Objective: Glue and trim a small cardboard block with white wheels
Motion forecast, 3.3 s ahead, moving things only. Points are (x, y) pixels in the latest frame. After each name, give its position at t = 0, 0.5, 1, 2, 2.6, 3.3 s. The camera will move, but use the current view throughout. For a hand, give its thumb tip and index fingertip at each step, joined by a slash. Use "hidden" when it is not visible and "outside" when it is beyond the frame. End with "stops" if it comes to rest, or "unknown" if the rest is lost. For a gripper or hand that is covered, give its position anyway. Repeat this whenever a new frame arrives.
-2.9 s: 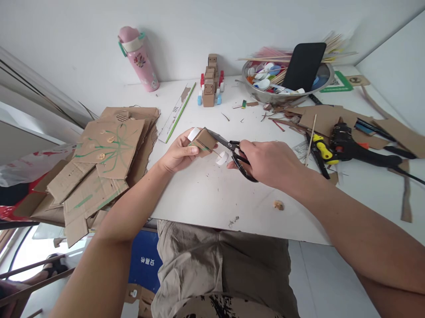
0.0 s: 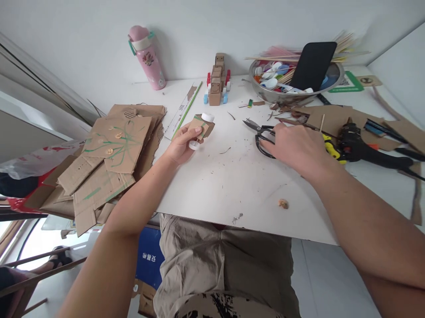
small cardboard block with white wheels: (201, 129) (195, 124) (204, 128) (220, 136) stops
left hand: (204, 126)/(195, 129) (197, 115)/(190, 124) (209, 135)/(201, 122) (205, 144)/(211, 134) (211, 140)/(204, 140) (211, 145)/(215, 132)
right hand: (258, 139)/(267, 142) (208, 183)/(200, 162) (238, 146)/(229, 130) (226, 141)/(223, 134) (223, 148)/(217, 124) (229, 145)/(223, 137)

